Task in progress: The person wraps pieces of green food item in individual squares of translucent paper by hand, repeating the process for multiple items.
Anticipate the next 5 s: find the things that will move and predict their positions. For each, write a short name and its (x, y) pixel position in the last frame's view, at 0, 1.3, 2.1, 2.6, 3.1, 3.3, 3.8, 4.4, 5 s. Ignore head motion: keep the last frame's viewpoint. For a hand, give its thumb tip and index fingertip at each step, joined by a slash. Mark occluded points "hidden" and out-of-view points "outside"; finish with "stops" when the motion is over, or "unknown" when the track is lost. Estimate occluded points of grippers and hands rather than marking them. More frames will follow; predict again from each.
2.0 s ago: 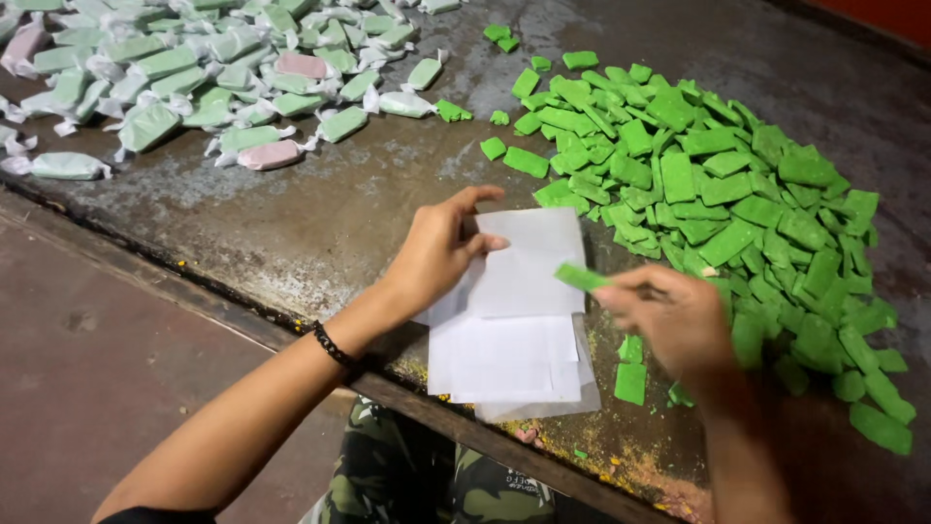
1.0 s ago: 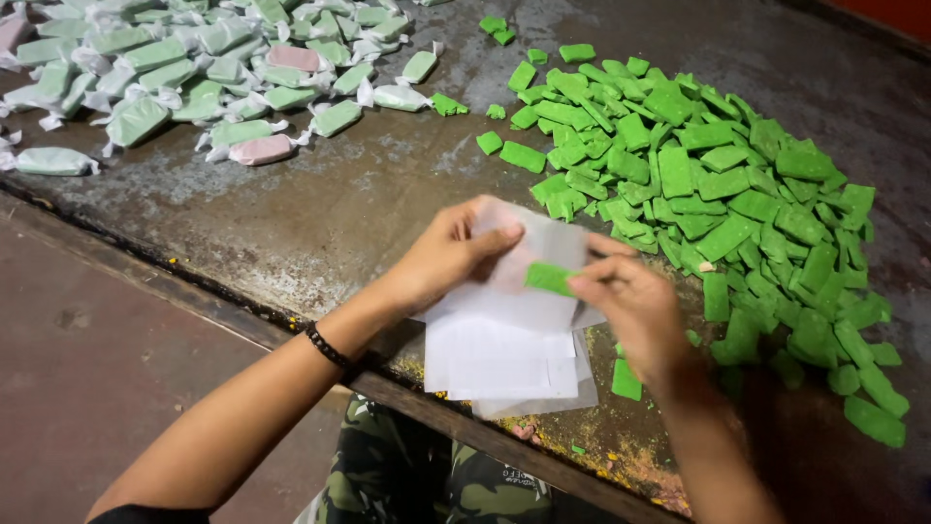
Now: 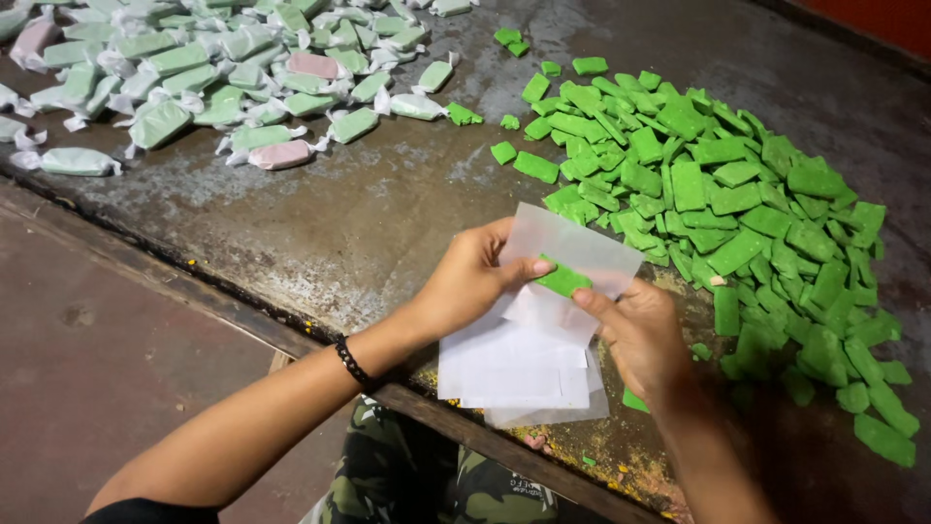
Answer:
green candy piece: (561, 278) (569, 283) (582, 278) hidden hidden hidden hidden hidden hidden
green candy piece: (726, 311) (726, 311) (726, 311) (688, 287) (542, 277) (583, 255) (554, 276) (551, 289) (557, 288)
translucent paper square: hidden hidden hidden (546, 270) (492, 198) (516, 225) (548, 279) (551, 287) (559, 288)
left hand: (557, 268)/(550, 248) (551, 294)/(551, 281) (534, 275)/(543, 283) (528, 256)/(508, 250) (466, 169)/(483, 167) (485, 208)/(494, 213) (539, 260)/(543, 261) (537, 302)/(534, 266) (541, 289)/(552, 233)
right hand: (581, 290)/(576, 280) (592, 300)/(594, 282) (608, 266)/(599, 287) (717, 302)/(719, 306) (558, 284)/(578, 256) (587, 278)/(603, 254) (577, 290)/(568, 279) (574, 287)/(572, 298) (583, 286)/(576, 297)

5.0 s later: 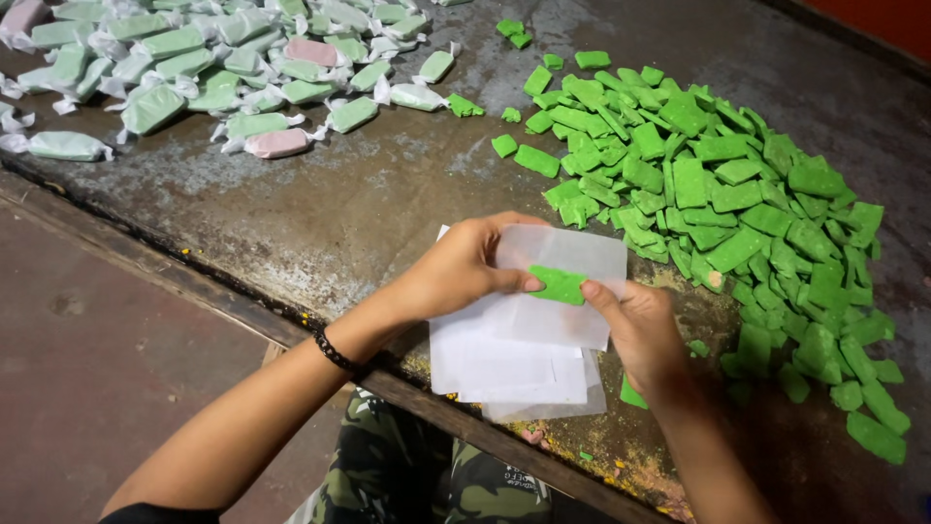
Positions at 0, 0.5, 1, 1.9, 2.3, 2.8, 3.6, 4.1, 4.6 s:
green candy piece: (557, 285) (577, 272) (556, 295) (591, 310) hidden hidden hidden hidden hidden
translucent paper square: (559, 285) (583, 269) (563, 271) (591, 309) hidden hidden hidden hidden hidden
green candy piece: hidden hidden hidden hidden hidden hidden hidden (645, 287) (591, 266)
translucent paper square: hidden hidden hidden hidden hidden (540, 295) (581, 258) (553, 235) (569, 281)
left hand: (541, 287)/(553, 230) (526, 250)/(534, 186) (564, 287)/(553, 223) (567, 339)/(564, 322) (514, 215)/(509, 197) (533, 261)/(550, 213) (561, 239)/(561, 235) (513, 208)/(500, 218) (578, 260)/(594, 234)
right hand: (583, 284)/(575, 295) (605, 274)/(598, 260) (570, 292)/(594, 231) (619, 283)/(622, 284) (534, 332)/(542, 323) (692, 297)/(711, 276) (626, 278)/(631, 300) (661, 292)/(658, 273) (613, 283)/(608, 279)

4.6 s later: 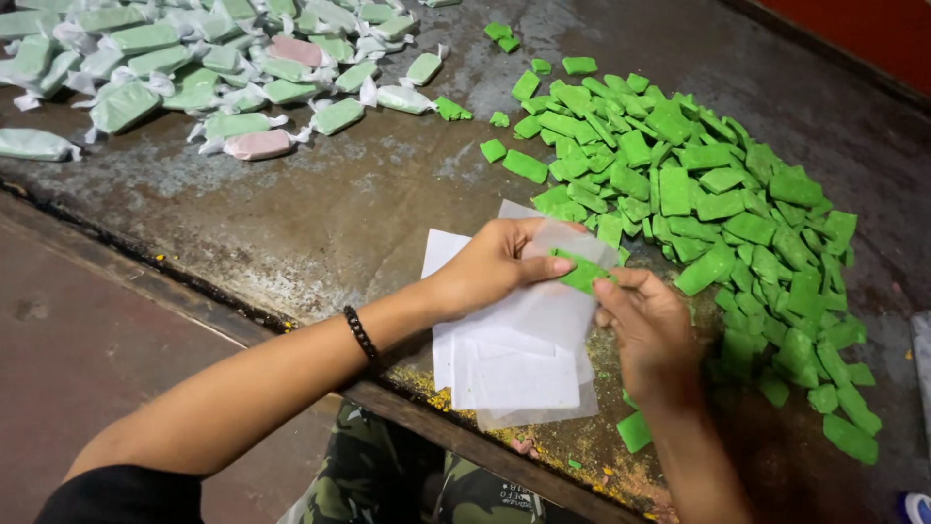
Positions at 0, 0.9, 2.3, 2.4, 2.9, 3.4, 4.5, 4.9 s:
green candy piece: (582, 271) (586, 277) (597, 297) (598, 292) (598, 278) hidden hidden hidden
translucent paper square: (560, 285) (585, 284) (601, 291) (598, 291) (598, 278) hidden hidden hidden
green candy piece: hidden hidden hidden hidden hidden (659, 311) (664, 243) (585, 255)
translucent paper square: (537, 240) (537, 240) (537, 240) (537, 240) (537, 240) (537, 240) (557, 225) (592, 253)
left hand: (570, 266)/(586, 239) (574, 263)/(580, 240) (585, 293)/(584, 275) (581, 309)/(591, 276) (579, 258)/(561, 287) (513, 175)/(495, 118) (540, 232)/(538, 222) (569, 255)/(570, 247)
right hand: (603, 288)/(597, 283) (595, 285)/(592, 283) (612, 295)/(611, 283) (626, 290)/(616, 282) (645, 283)/(634, 290) (676, 271)/(674, 274) (674, 270)/(678, 259) (622, 270)/(606, 264)

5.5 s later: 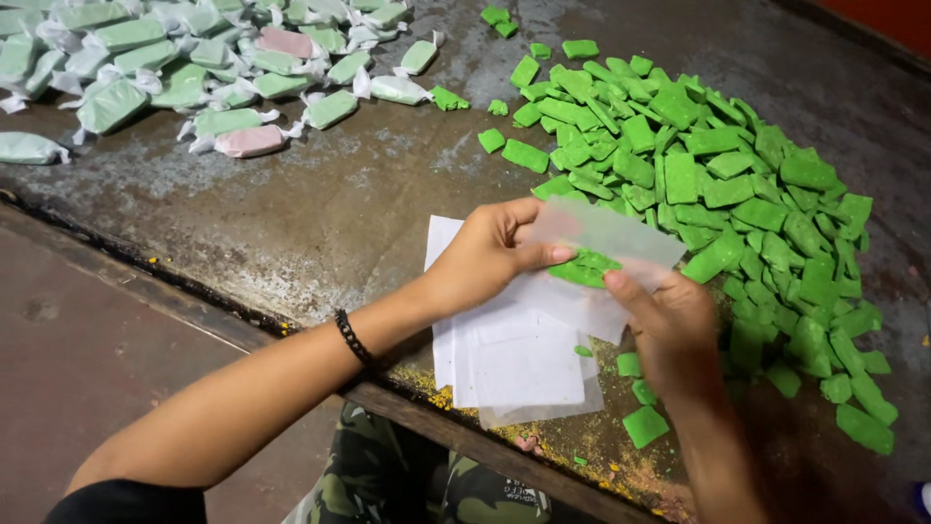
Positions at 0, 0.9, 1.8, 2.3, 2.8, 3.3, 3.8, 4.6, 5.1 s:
green candy piece: (585, 268) (605, 285) (595, 231) hidden hidden hidden hidden hidden hidden
translucent paper square: (594, 266) (596, 282) (590, 230) hidden hidden hidden hidden hidden hidden
green candy piece: (714, 256) (714, 256) (714, 256) (670, 272) (655, 263) (627, 262) (562, 291) (583, 277) (588, 277)
translucent paper square: hidden hidden hidden (528, 223) (521, 210) (526, 210) (556, 291) (586, 281) (609, 272)
left hand: (571, 257)/(577, 227) (588, 309)/(592, 268) (514, 213)/(538, 224) (484, 225)/(488, 199) (492, 198)/(478, 203) (506, 211)/(498, 203) (551, 288)/(567, 238) (569, 271)/(575, 200) (578, 279)/(569, 263)
right hand: (612, 275)/(607, 280) (618, 282)/(615, 268) (642, 254)/(620, 257) (703, 273)/(692, 271) (665, 284)/(668, 275) (648, 275)/(642, 248) (571, 307)/(597, 252) (595, 275)/(592, 267) (605, 287)/(600, 263)

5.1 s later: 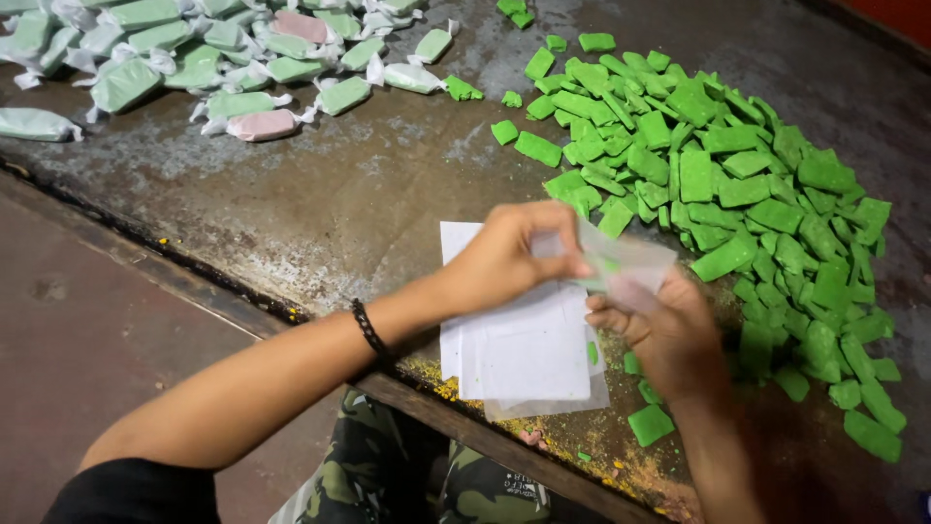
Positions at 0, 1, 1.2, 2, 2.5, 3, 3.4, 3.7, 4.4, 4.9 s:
translucent paper square: (621, 269) (603, 263) (604, 271) hidden hidden hidden hidden hidden hidden hidden
green candy piece: hidden (637, 257) (637, 257) (637, 257) (583, 265) (566, 268) (573, 275) (578, 279) (593, 262) (577, 257)
translucent paper square: hidden hidden hidden (528, 273) (547, 260) (550, 258) (541, 223) (579, 261) (598, 265) (583, 241)
left hand: (591, 275)/(582, 259) (585, 266)/(586, 241) (591, 289)/(604, 254) (519, 238)/(497, 167) (543, 225)/(539, 211) (537, 200)/(540, 171) (527, 171)/(524, 174) (576, 279)/(589, 225) (557, 216)/(570, 191) (572, 247)/(552, 231)
right hand: (616, 284)/(612, 260) (645, 279)/(642, 272) (633, 288)/(636, 282) (695, 258)/(689, 242) (604, 286)/(602, 283) (587, 285)/(592, 273) (589, 291)/(597, 287) (602, 275)/(606, 268) (608, 267)/(603, 269) (614, 264)/(640, 211)

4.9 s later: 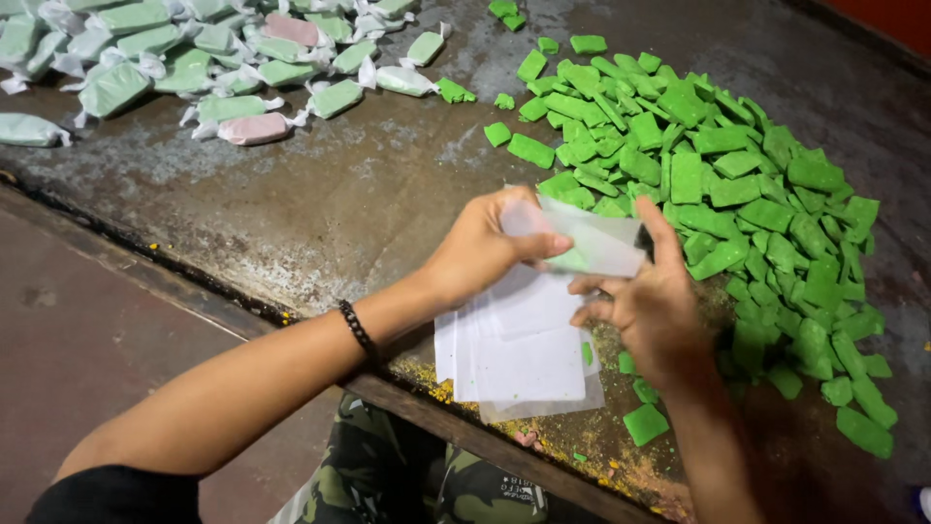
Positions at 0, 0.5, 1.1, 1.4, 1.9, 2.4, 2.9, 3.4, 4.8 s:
green candy piece: (570, 256) (580, 271) (611, 253) (607, 263) hidden hidden hidden hidden hidden
translucent paper square: (576, 240) (586, 262) (606, 251) (607, 263) hidden hidden hidden hidden hidden
green candy piece: hidden hidden hidden hidden (739, 249) (628, 261) (588, 284) (605, 251) (615, 251)
translucent paper square: hidden hidden hidden (538, 261) (538, 261) (562, 278) (563, 266) (602, 252) (616, 249)
left hand: (565, 246)/(545, 230) (583, 265)/(578, 189) (577, 269)/(591, 223) (577, 248)/(575, 269) (528, 237)/(481, 186) (539, 240)/(547, 191) (535, 225)/(538, 211) (545, 194)/(495, 212) (542, 222)/(565, 150)
right hand: (607, 262)/(632, 209) (597, 281)/(608, 234) (651, 250)/(642, 245) (657, 258)/(668, 260) (710, 252)/(773, 218) (638, 262)/(635, 276) (609, 284)/(601, 279) (634, 266)/(635, 265) (634, 257)/(627, 258)

